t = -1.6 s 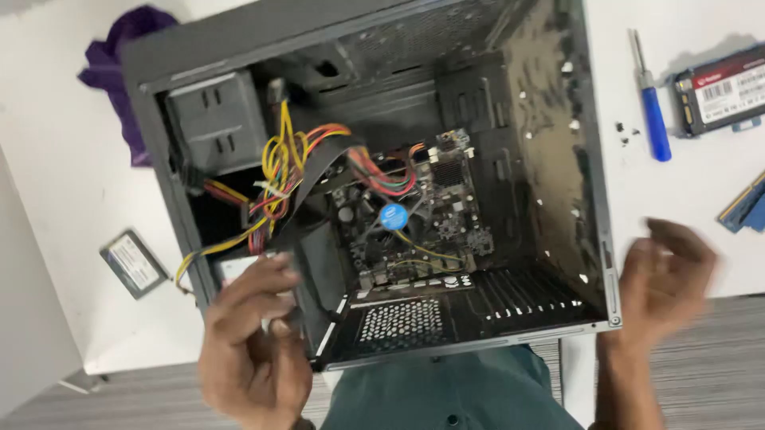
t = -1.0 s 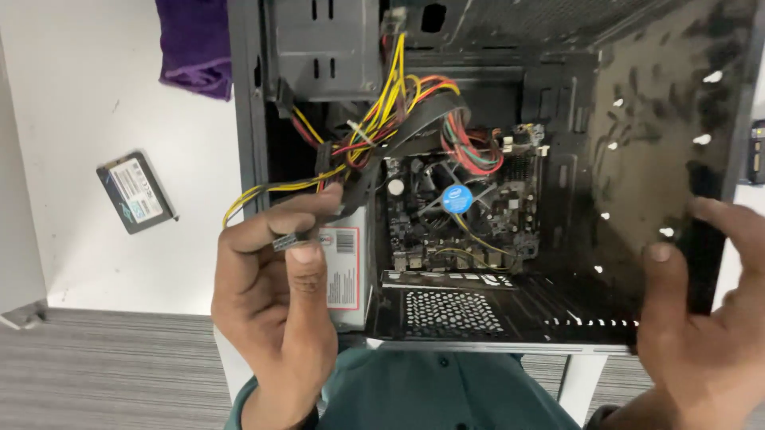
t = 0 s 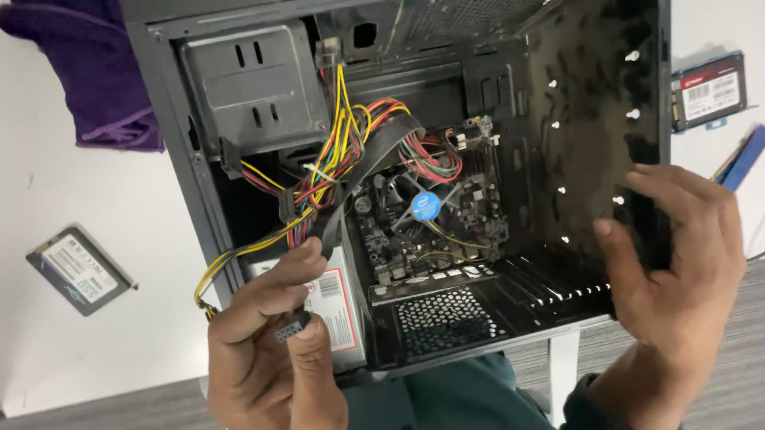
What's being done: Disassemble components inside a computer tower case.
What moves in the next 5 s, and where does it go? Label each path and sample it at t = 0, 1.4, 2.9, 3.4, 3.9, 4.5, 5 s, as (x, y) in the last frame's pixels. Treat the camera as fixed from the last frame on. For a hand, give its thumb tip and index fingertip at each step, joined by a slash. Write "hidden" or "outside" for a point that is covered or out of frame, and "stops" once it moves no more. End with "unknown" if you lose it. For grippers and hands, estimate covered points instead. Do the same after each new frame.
flat black ribbon cable: (356, 174) (371, 173) hidden (466, 135) (421, 139) (427, 134) (404, 141)
left hand: (309, 310)/(295, 301) (343, 306)/(319, 317) unknown
right hand: (607, 217)/(642, 190) (621, 213)/(659, 187) (630, 212)/(681, 187) (695, 233)/(747, 215) (574, 244)/(623, 233) (571, 241)/(618, 227) (570, 239)/(614, 229)

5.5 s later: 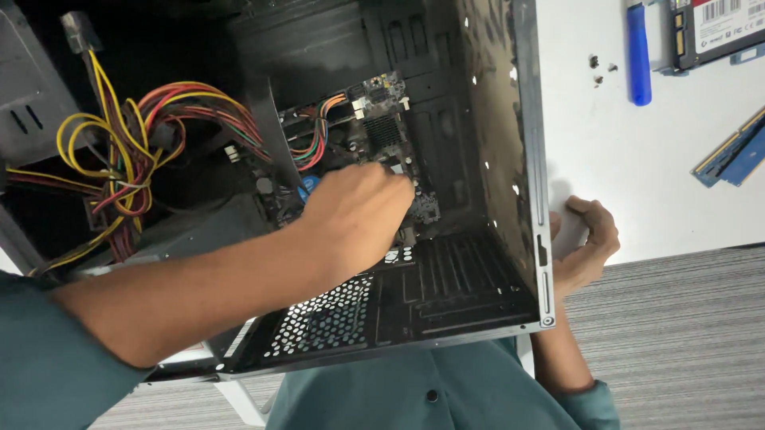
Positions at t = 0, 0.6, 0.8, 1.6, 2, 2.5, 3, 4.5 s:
flat black ribbon cable: (273, 131) (287, 135) (286, 138) (285, 134) (291, 134) (287, 132) (320, 134) (313, 137)
left hand: (385, 216)/(386, 209) (385, 220)/(389, 209) (389, 226)/(394, 205) (393, 219)/(398, 207) (405, 222)/(408, 205) (403, 220)/(408, 198) (417, 218)/(422, 210) (403, 219)/(408, 206)

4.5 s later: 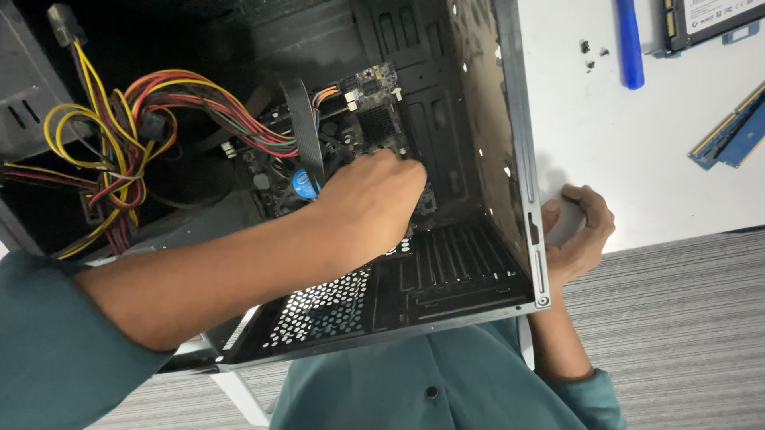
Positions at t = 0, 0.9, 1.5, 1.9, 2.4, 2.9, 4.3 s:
flat black ribbon cable: (304, 125) (307, 129) (301, 125) (268, 91) (261, 295) (108, 124) (350, 271)
left hand: (397, 206)/(402, 192) (380, 208)/(384, 189) (396, 204)/(395, 190) (433, 187)/(417, 201) (259, 175)/(286, 183) (292, 254)/(276, 206) (331, 256)/(347, 232)
right hand: (556, 201)/(579, 192) (554, 201)/(576, 192) (557, 200)/(579, 192) (558, 201)/(580, 192) (449, 319)/(534, 226) (354, 283)/(374, 253) (351, 278)/(358, 237)

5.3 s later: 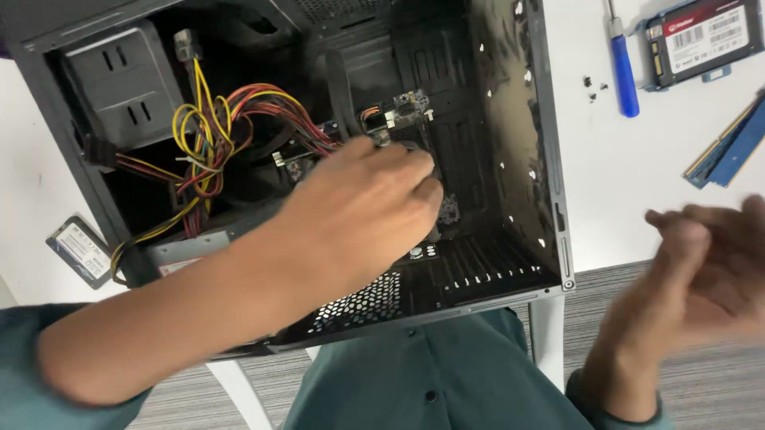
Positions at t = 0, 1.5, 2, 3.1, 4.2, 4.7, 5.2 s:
flat black ribbon cable: (341, 102) (367, 114) (367, 119) (365, 118) (362, 121) (363, 118) (366, 116)
left hand: (406, 222)/(406, 209) (428, 208)/(429, 201) (427, 208)/(427, 204) (430, 207)/(432, 201) (430, 205)/(431, 199) (437, 198)/(441, 185) (449, 190)/(454, 183)
right hand: (675, 225)/(720, 205) (586, 204)/(613, 192) stops

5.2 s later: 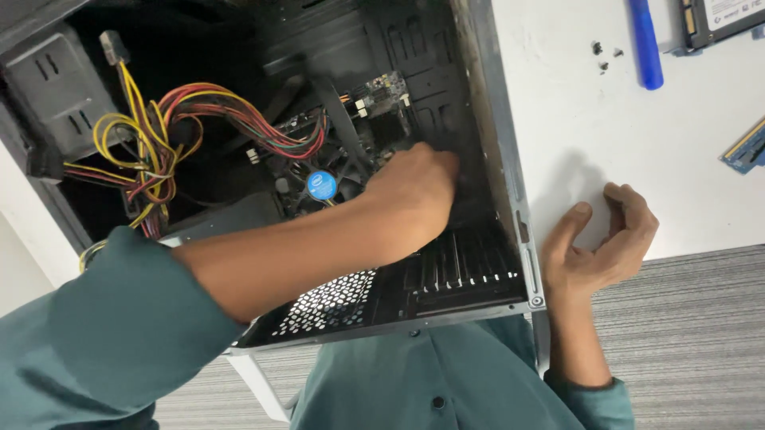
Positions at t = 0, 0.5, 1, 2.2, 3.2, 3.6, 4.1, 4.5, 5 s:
flat black ribbon cable: (341, 119) (353, 117) (353, 116) (366, 114) (370, 118) (370, 169) (367, 136) (381, 179) (358, 188)
left hand: (431, 194)/(439, 186) (432, 209)/(428, 202) (411, 227)/(395, 221) (420, 231)/(409, 232) (437, 235)/(425, 234) (378, 110)/(374, 105) (315, 125)/(323, 93) (381, 152)/(361, 107) (353, 154)/(294, 148)
right hand: (588, 205)/(619, 192) (585, 207)/(612, 193) (589, 206)/(613, 192) (587, 207)/(612, 195) (587, 204)/(619, 193) (587, 201)/(626, 196) (573, 204)/(627, 193) (715, 209)/(734, 202) (397, 202)/(389, 155)

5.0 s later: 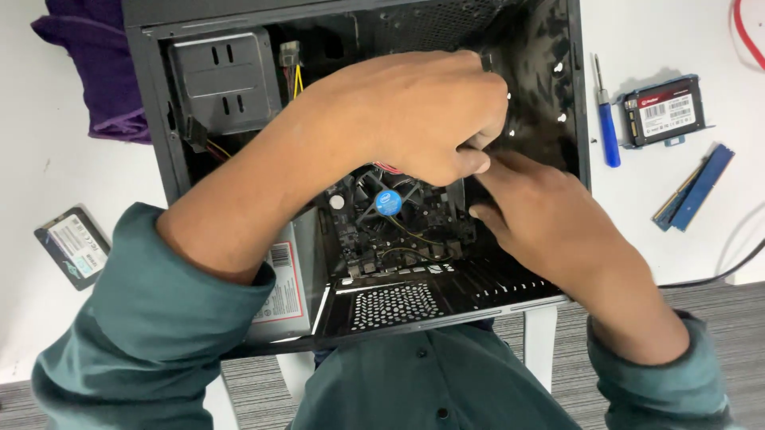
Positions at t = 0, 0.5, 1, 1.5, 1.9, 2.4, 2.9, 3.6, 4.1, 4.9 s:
flat black ribbon cable: (458, 191) (447, 195) (452, 138) (439, 137) (424, 154) (425, 153) (419, 154) (420, 140) (429, 126) (428, 127)
left hand: (472, 161)/(429, 148) (440, 147)/(410, 140) (424, 158)/(398, 149) (404, 141)/(390, 132) (402, 138)/(382, 120) (406, 140)/(386, 110) (391, 134)/(386, 115) (415, 128)/(394, 121) (410, 95)/(402, 79) (441, 94)/(421, 95)
right hand: (477, 209)/(478, 171) (476, 204)/(466, 184) (488, 120)/(467, 116) (477, 110)/(454, 106) (467, 116)/(445, 106) (470, 127)/(457, 118) (460, 140)/(452, 124) (466, 104)/(444, 102) (447, 91)/(430, 94) (449, 93)/(433, 88)

